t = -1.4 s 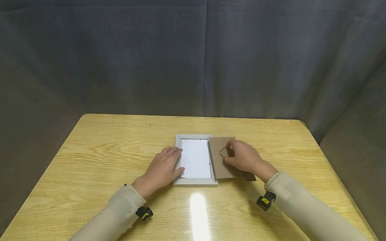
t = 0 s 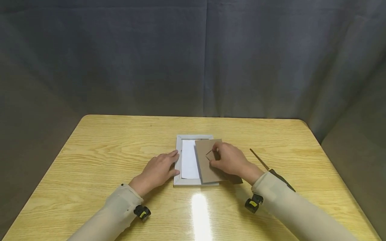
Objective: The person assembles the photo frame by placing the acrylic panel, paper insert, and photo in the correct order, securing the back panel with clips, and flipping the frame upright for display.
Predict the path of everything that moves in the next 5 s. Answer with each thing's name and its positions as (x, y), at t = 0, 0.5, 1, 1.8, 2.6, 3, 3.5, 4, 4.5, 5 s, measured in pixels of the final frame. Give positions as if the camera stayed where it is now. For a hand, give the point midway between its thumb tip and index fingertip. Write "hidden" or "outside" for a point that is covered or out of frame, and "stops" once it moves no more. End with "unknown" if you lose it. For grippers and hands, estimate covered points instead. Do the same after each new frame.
brown back panel with stand: (213, 161) (206, 162) (200, 160) (197, 160) stops
right hand: (212, 155) (206, 156) (201, 155) (197, 155) stops

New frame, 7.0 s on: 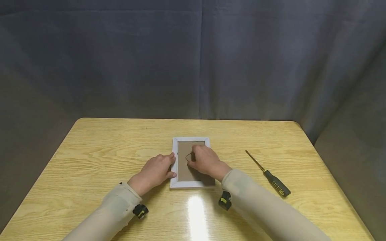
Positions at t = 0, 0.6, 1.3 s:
right hand: (192, 157) (192, 154) (208, 147)

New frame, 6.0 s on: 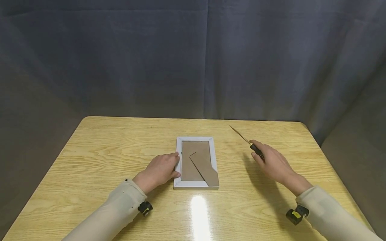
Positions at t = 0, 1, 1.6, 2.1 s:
screwdriver with black and yellow handle: (255, 147) (252, 151) (247, 155) (237, 158)
right hand: (248, 145) (244, 147) (239, 150) (230, 154)

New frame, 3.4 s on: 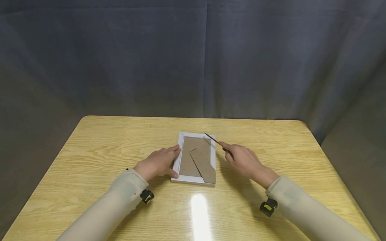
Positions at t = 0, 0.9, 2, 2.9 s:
right hand: (221, 145) (220, 150) (219, 153) (218, 153)

